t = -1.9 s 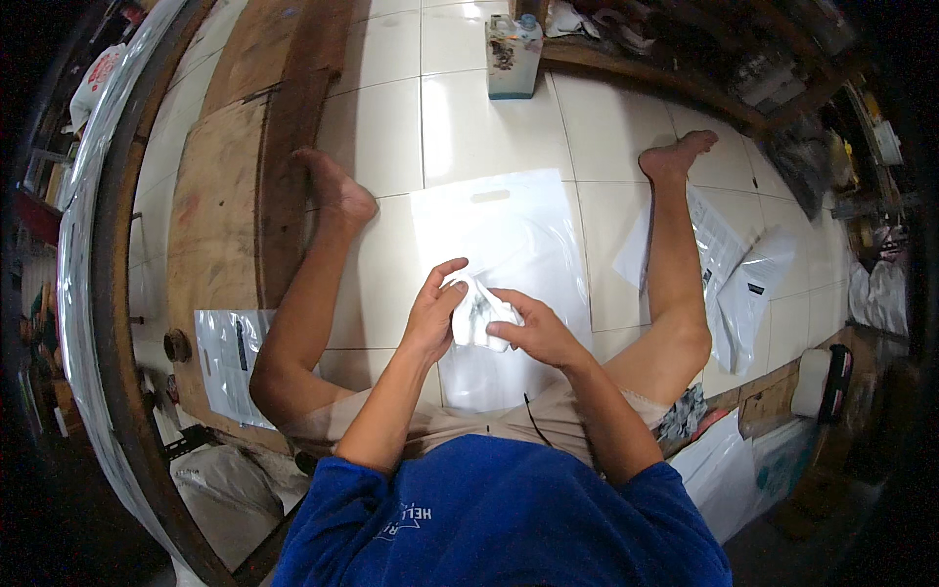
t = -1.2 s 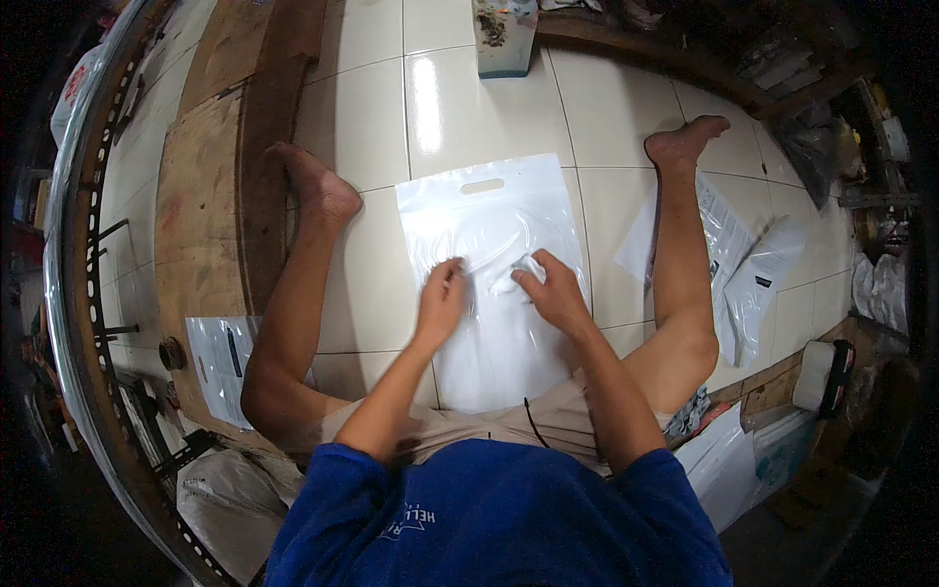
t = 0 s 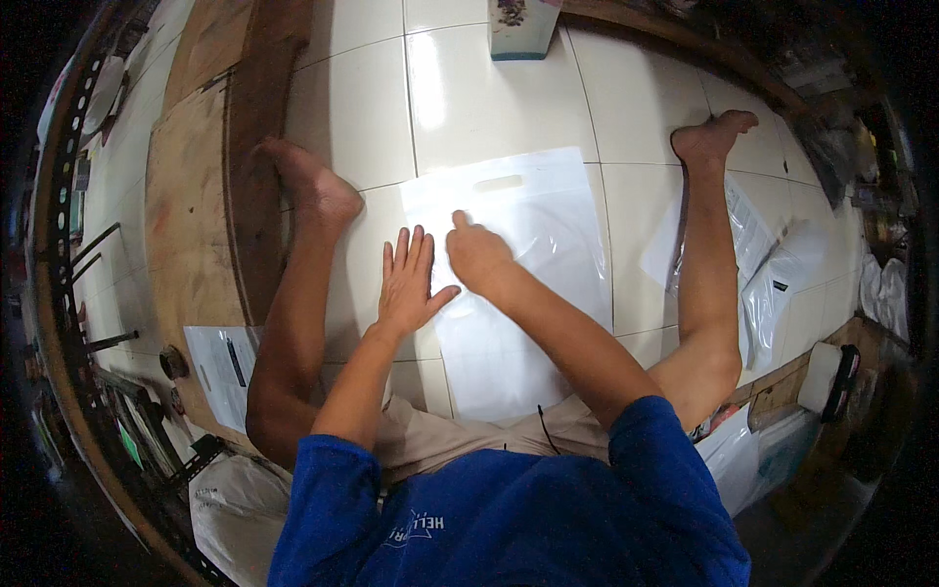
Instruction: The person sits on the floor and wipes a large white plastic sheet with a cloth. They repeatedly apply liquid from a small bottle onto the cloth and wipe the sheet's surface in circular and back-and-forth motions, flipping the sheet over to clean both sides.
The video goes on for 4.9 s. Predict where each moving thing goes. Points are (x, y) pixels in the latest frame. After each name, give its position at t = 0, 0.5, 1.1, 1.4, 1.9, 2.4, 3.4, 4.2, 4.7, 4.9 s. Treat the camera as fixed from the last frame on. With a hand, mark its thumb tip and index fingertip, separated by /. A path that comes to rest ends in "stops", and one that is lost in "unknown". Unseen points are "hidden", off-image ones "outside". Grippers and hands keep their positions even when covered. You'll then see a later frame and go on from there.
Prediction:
small white cloth: (448, 241) (436, 239) hidden hidden hidden (564, 213) (535, 199) (593, 194) (581, 202) (543, 218)
right hand: (458, 251)/(461, 245) (438, 271)/(432, 257) (440, 251)/(438, 242) (448, 251)/(446, 243) (509, 230)/(508, 224) (557, 214)/(555, 211) (539, 203)/(534, 198) (587, 203)/(587, 198) (574, 210)/(573, 207) (545, 220)/(545, 214)

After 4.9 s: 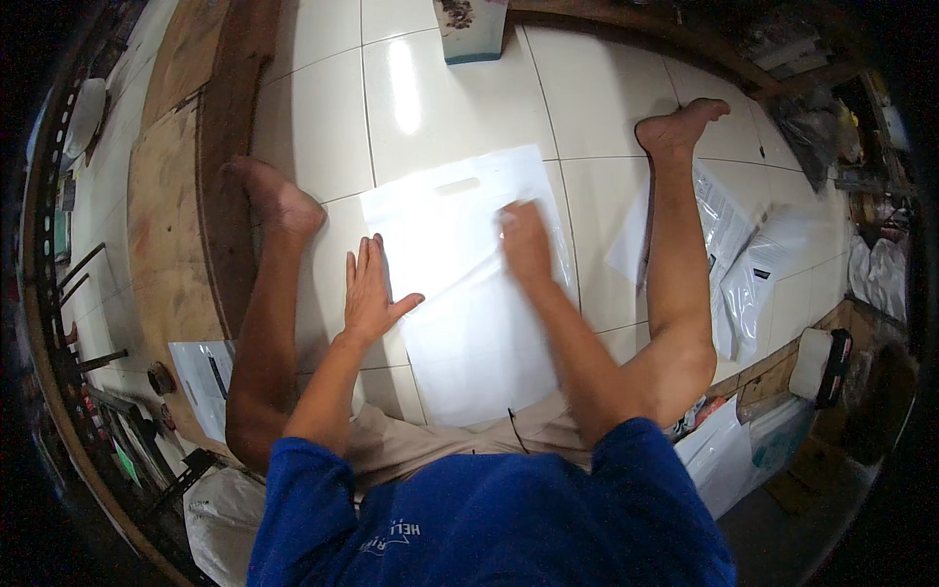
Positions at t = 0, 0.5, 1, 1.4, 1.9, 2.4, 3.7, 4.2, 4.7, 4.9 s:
large white plastic bag with cut-out handle: (472, 282) (472, 282) (472, 282) (472, 282) (472, 282) (481, 287) (430, 282) stops
small white cloth: (503, 219) (519, 195) (535, 171) (556, 160) (597, 152) (610, 231) (489, 274) (481, 287) (466, 241) (409, 227)
right hand: (505, 221)/(505, 215) (492, 214)/(490, 205) (529, 178)/(526, 173) (549, 171)/(548, 172) (593, 160)/(596, 156) (634, 215)/(629, 207) (490, 254)/(489, 253) (484, 276)/(476, 263) (474, 252)/(463, 239) (427, 237)/(421, 234)

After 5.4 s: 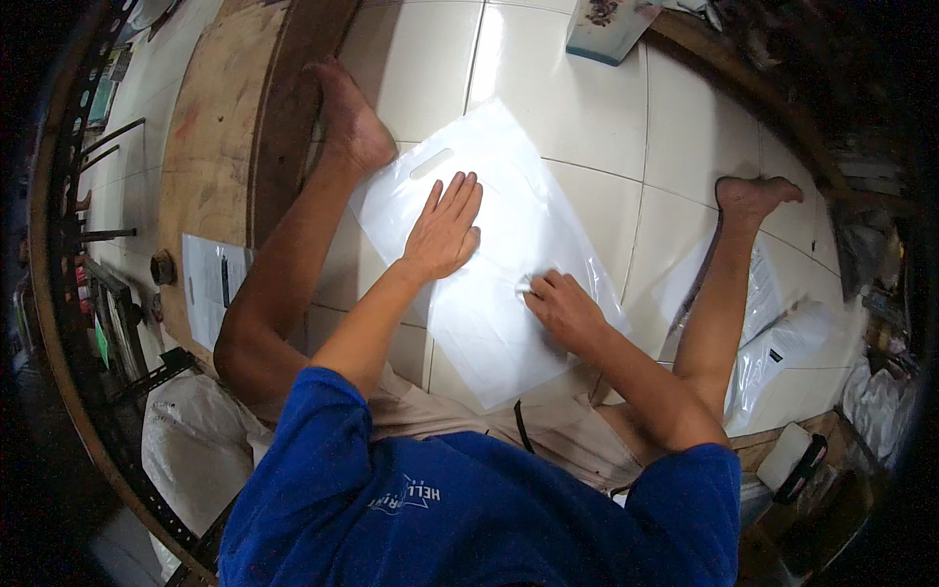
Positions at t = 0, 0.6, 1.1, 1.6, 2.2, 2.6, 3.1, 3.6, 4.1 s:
large white plastic bag with cut-out handle: (484, 252) (484, 252) (484, 252) (492, 251) (550, 347) hidden (552, 332) (748, 418) (713, 439)
small white cloth: (525, 286) (509, 283) (480, 242) (557, 288) hidden hidden hidden hidden hidden
right hand: (537, 306)/(531, 297) (525, 302)/(518, 298) (492, 270)/(490, 266) (562, 299)/(551, 290) (525, 278)/(521, 270) unknown

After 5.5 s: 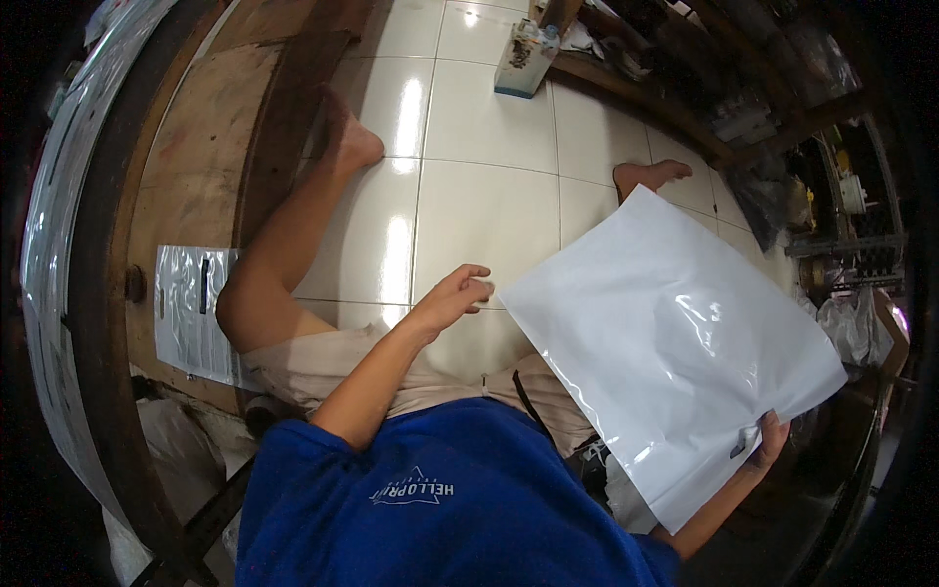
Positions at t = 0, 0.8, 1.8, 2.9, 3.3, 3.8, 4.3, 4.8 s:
large white plastic bag with cut-out handle: (672, 349) (701, 331) (693, 302) (463, 236) (466, 239) (476, 232) stops
small white cloth: hidden hidden hidden hidden (542, 197) (514, 242) stops
left hand: (488, 281)/(487, 270) (497, 143)/(500, 108) (399, 121)/(394, 101) (390, 273)/(393, 276) (392, 285)/(390, 280) (481, 252)/(461, 217) (502, 248)/(500, 239) (497, 236)/(509, 236)
right hand: (764, 411)/(772, 381) (774, 387)/(786, 369) (646, 246)/(648, 231) (519, 137)/(528, 134) (543, 189)/(538, 173) (522, 223)/(517, 222) (520, 245)/(516, 234) (515, 244)/(513, 215)

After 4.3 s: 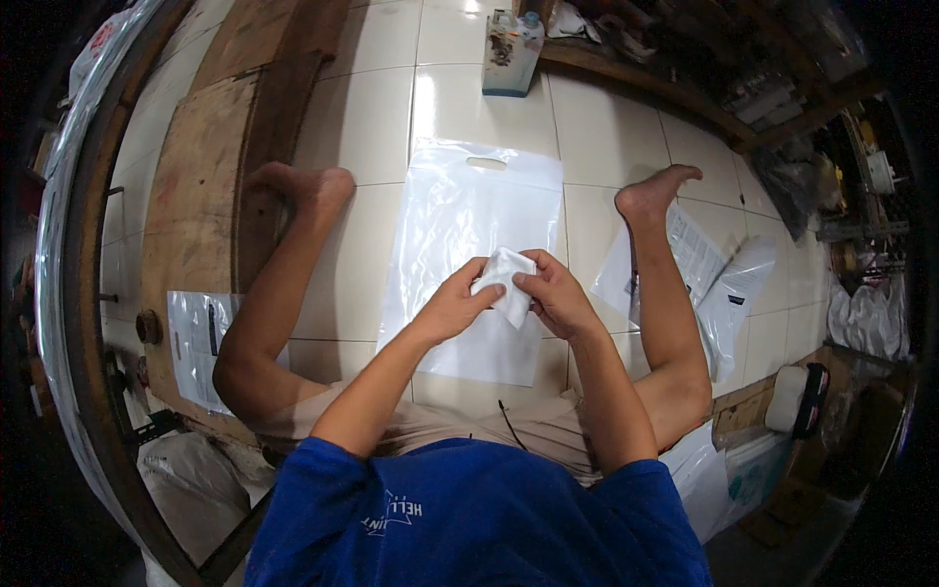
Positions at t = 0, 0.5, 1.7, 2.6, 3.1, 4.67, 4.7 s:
small white cloth: (505, 283) (505, 279) (555, 239) (574, 201) (540, 227) stops
stained plastic bottle of blue liquid: (512, 54) (512, 54) (512, 54) (475, 156) (454, 157) (467, 146) (467, 147)
left hand: (497, 282)/(497, 268) (489, 270)/(506, 266) (539, 223)/(532, 197) (479, 171)/(495, 121) (474, 189)/(514, 148) (491, 180)/(525, 146) (490, 179)/(524, 143)
right hand: (517, 276)/(514, 261) (507, 280)/(507, 244) (561, 233)/(559, 225) (582, 194)/(574, 185) (553, 216)/(544, 203) (559, 208)/(542, 195) (560, 207)/(544, 195)

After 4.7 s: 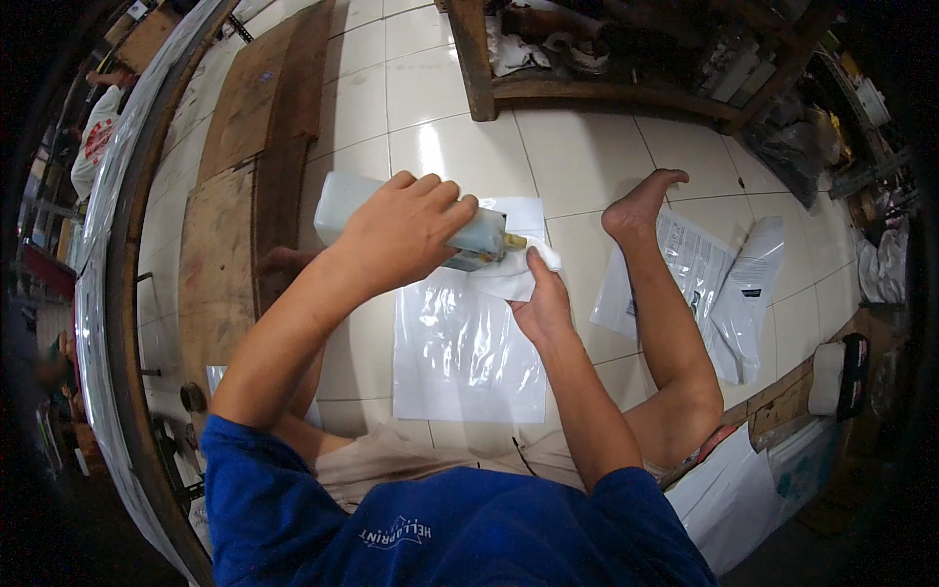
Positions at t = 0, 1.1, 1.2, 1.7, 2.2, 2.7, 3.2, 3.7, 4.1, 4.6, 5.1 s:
small white cloth: (515, 273) (594, 312) (588, 327) (517, 398) (519, 354) (526, 322) (527, 234) (517, 346) (514, 300) (509, 245) (489, 248)
stained plastic bottle of blue liquid: (415, 223) (482, 137) stops
left hand: (445, 246)/(468, 205) (487, 225)/(475, 205) (507, 352)/(510, 324) (510, 444)/(512, 421) (515, 442)/(531, 420) stops
right hand: (533, 249)/(518, 239) (594, 305)/(598, 293) (584, 322)/(588, 310) (529, 396)/(520, 387) (532, 355)/(519, 344) (526, 325)/(511, 318) (540, 237)/(528, 227) (522, 340)/(512, 335) (514, 367)/(506, 362) (513, 244)/(503, 238) (499, 245)/(486, 236)

